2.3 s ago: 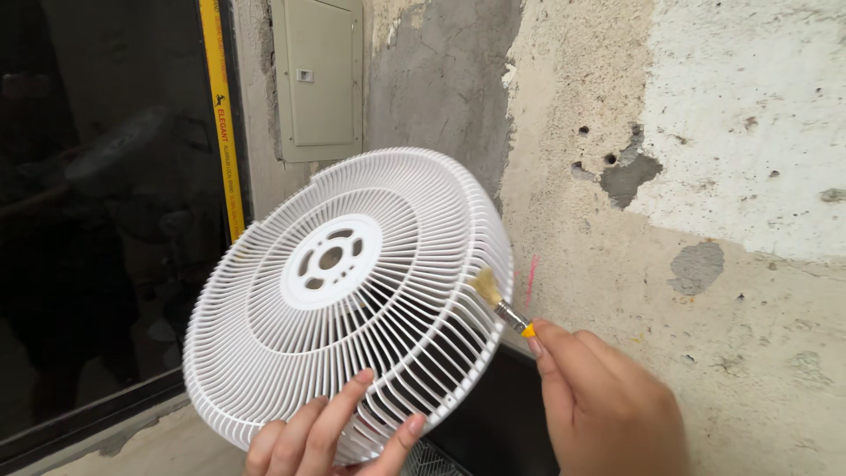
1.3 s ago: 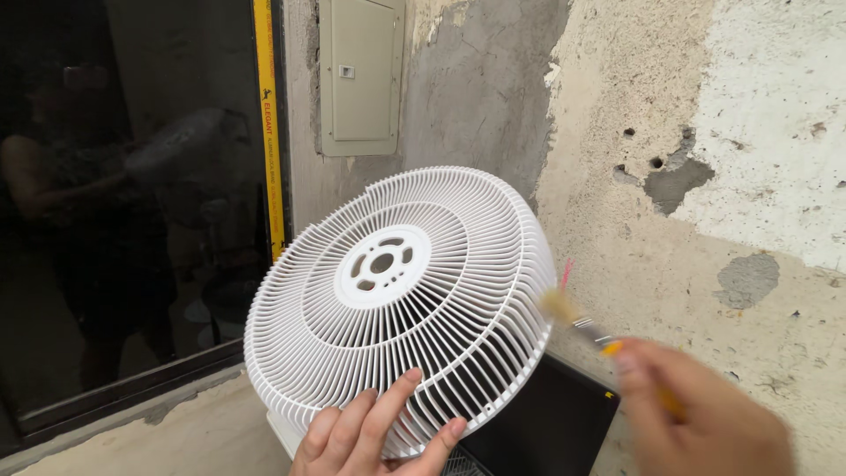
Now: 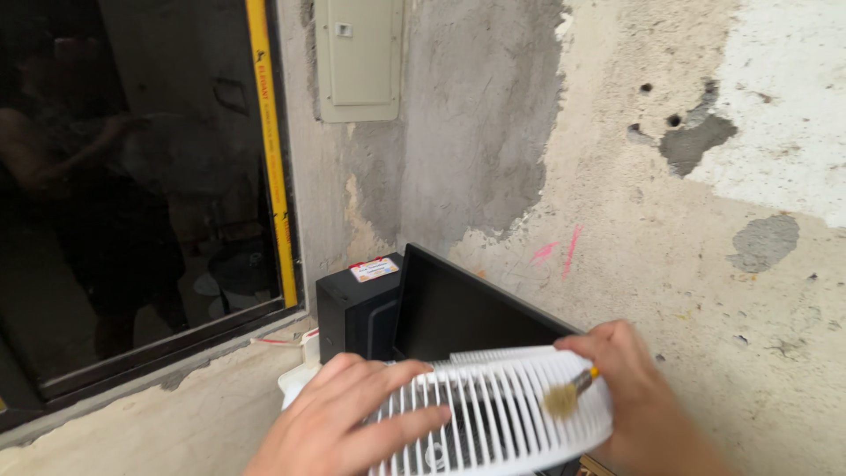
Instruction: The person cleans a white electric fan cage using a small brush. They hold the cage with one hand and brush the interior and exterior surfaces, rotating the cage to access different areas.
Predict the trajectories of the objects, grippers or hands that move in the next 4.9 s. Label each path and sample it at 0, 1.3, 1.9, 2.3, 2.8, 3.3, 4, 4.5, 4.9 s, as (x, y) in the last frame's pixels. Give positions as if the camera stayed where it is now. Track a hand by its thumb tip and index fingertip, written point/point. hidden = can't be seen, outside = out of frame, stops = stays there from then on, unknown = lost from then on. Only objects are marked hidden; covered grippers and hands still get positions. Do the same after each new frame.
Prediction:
white plastic fan cage: (476, 416) (391, 355) (405, 335) (391, 334) (397, 335) (402, 334) (408, 331) (380, 318) (391, 324)
small yellow-handled brush: (583, 382) (552, 399) (461, 353) (440, 375) (482, 320) (518, 347) (467, 365) (453, 363) (454, 358)
left hand: (408, 450)/(433, 410) (315, 404)/(352, 364) (369, 364)/(392, 328) (382, 369)/(400, 330) (380, 390)/(398, 346) (377, 382)/(395, 337) (406, 375)/(415, 328) (412, 379)/(419, 329) (415, 384)/(420, 330)
right hand: (558, 426)/(556, 347) (578, 399)/(579, 386) (462, 357)/(487, 354) (438, 385)/(468, 378) (542, 348)/(508, 319) (556, 367)/(541, 343) (514, 382)/(485, 360) (497, 386)/(473, 367) (495, 379)/(473, 359)

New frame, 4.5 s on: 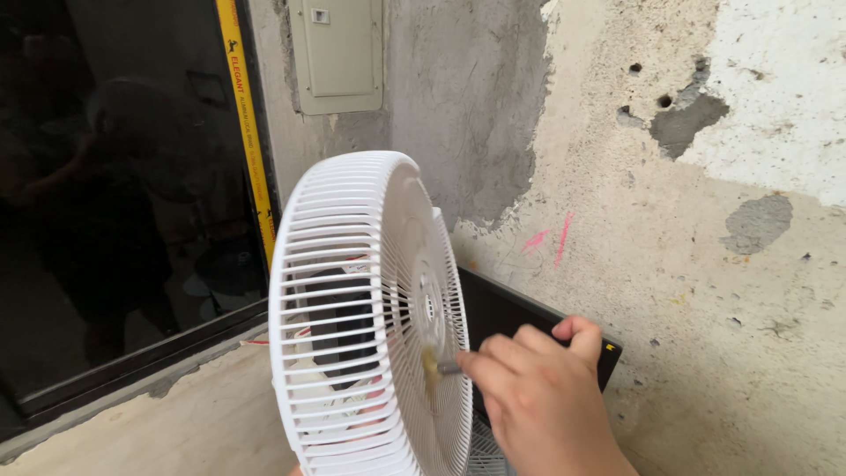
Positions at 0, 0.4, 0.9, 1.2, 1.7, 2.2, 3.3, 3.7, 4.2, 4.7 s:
white plastic fan cage: (371, 321) (383, 327) (388, 324) (388, 321) hidden hidden hidden (398, 280) (398, 257) (386, 247)
small yellow-handled brush: (449, 366) (450, 361) (469, 352) (465, 362) (477, 363) (472, 366) (454, 362) (441, 306) (443, 278) (432, 282)
right hand: (496, 389)/(471, 370) (494, 381)/(470, 361) (512, 364)/(494, 351) (516, 387)/(492, 365) (514, 377)/(491, 349) (517, 383)/(492, 366) (496, 369)/(471, 358) (461, 308)/(454, 305) (465, 281)/(452, 277) (446, 286)/(438, 282)

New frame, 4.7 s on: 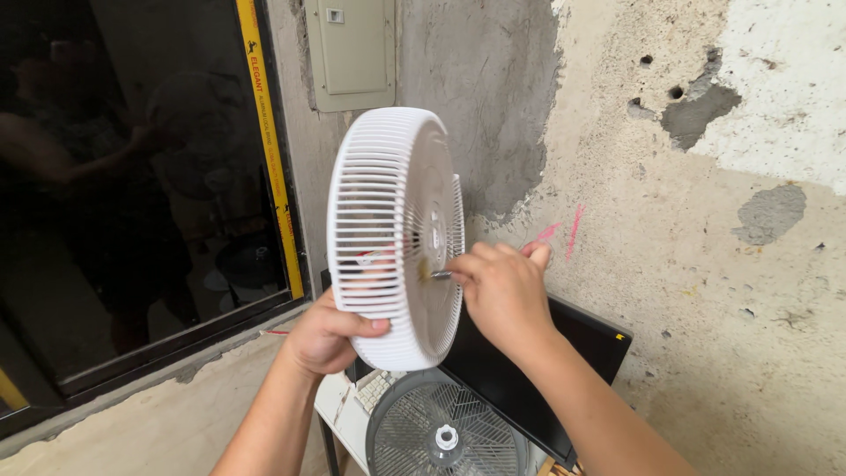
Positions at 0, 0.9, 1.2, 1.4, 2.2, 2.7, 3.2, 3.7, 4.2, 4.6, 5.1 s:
white plastic fan cage: (397, 239) (405, 257) (409, 264) (412, 263) (410, 268) (410, 267) (410, 276) (414, 270) (416, 263) (401, 263) (401, 256)
small yellow-handled brush: (442, 274) (444, 307) (445, 304) (447, 301) (453, 307) (446, 322) (447, 313) (453, 311) (448, 322) (442, 308) (464, 277)
left hand: (383, 329)/(404, 273) (384, 345)/(409, 280) (390, 355)/(413, 292) (399, 356)/(420, 302) (402, 368)/(422, 299) (399, 372)/(420, 310) (402, 380)/(423, 315) (408, 379)/(428, 315) (403, 378)/(424, 323) (390, 372)/(411, 307) (390, 368)/(407, 308)
right hand: (456, 277)/(448, 273) (463, 309)/(455, 306) (466, 303)/(459, 304) (470, 299)/(463, 304) (467, 306)/(463, 308) (462, 317)/(458, 322) (469, 310)/(464, 316) (474, 307)/(469, 310) (466, 313)/(462, 321) (459, 306)/(457, 309) (482, 280)/(479, 278)

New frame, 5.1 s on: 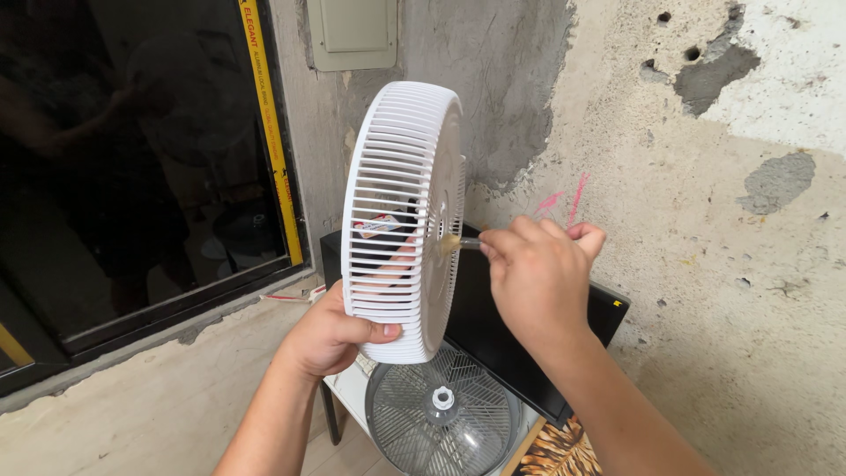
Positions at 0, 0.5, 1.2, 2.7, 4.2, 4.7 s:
white plastic fan cage: (403, 222) (403, 228) (412, 226) (407, 211) (401, 227) (400, 243)
small yellow-handled brush: (469, 243) (445, 264) (462, 254) (455, 246) (448, 265) (444, 281)
left hand: (392, 334)/(409, 275) (395, 336)/(415, 279) (399, 339)/(418, 286) (393, 337)/(412, 280) (385, 357)/(404, 298) (387, 356)/(404, 301)
right hand: (487, 247)/(485, 244) (463, 264)/(458, 265) (481, 256)/(476, 257) (474, 246)/(472, 250) (464, 263)/(462, 264) (461, 278)/(461, 281)

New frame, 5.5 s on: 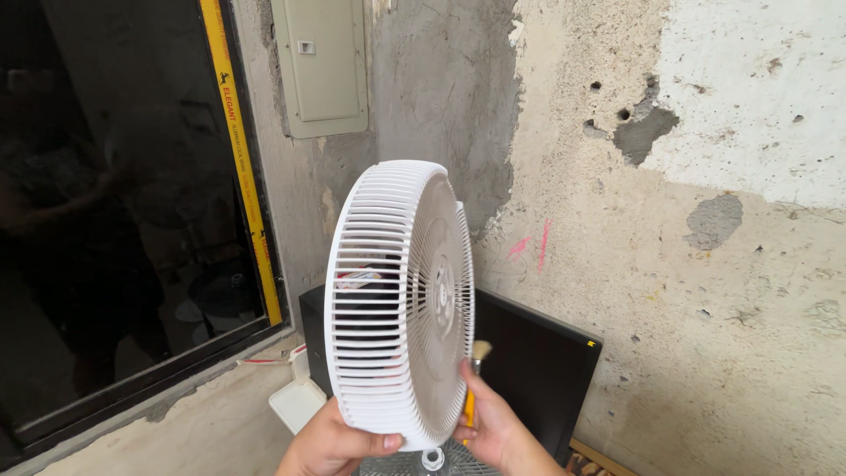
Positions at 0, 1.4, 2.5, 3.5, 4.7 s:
white plastic fan cage: (399, 304) (376, 374) (402, 343) (359, 355) (391, 371)
small yellow-handled brush: (472, 383) (469, 340) (557, 311) (493, 374) (448, 340)
left hand: (395, 442)/(409, 379) (347, 345)/(323, 327) (285, 335)/(300, 331) (304, 282)/(308, 302) (343, 302)/(358, 333)
right hand: (465, 357)/(438, 379) (480, 347)/(472, 359) (538, 307)/(540, 306) (490, 371)/(487, 378) (468, 345)/(460, 343)

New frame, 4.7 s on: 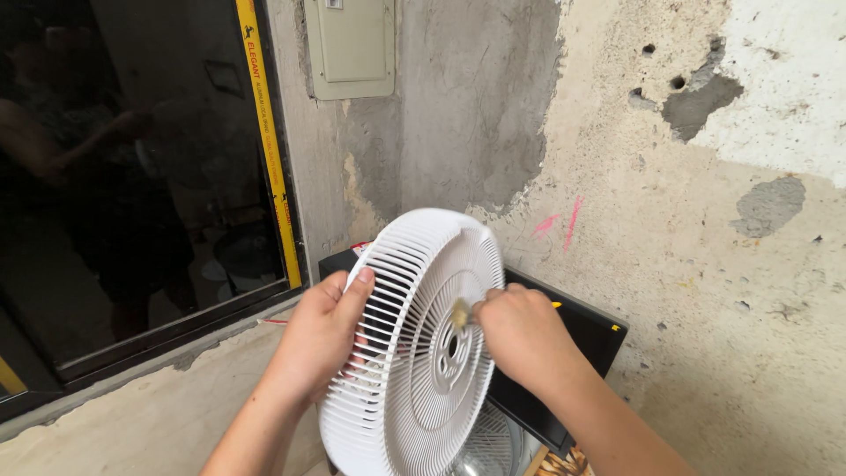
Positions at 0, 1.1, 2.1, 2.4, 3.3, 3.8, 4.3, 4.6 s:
small yellow-handled brush: (472, 316) (466, 289) (463, 307) (490, 281) (490, 269) (482, 295) (495, 274) (491, 280)
left hand: (368, 271)/(381, 303) (387, 263)/(407, 285) (376, 273)/(386, 304) (364, 269)/(375, 303) (376, 285)/(386, 317) (377, 284)/(387, 319) (393, 287)/(407, 311) (396, 288)/(405, 317)
right hand: (493, 323)/(484, 321) (487, 298)/(481, 297) (489, 316)/(483, 314) (508, 291)/(506, 287) (501, 278)/(504, 276) (498, 297)/(494, 295) (510, 281)/(506, 277) (512, 282)/(502, 283)

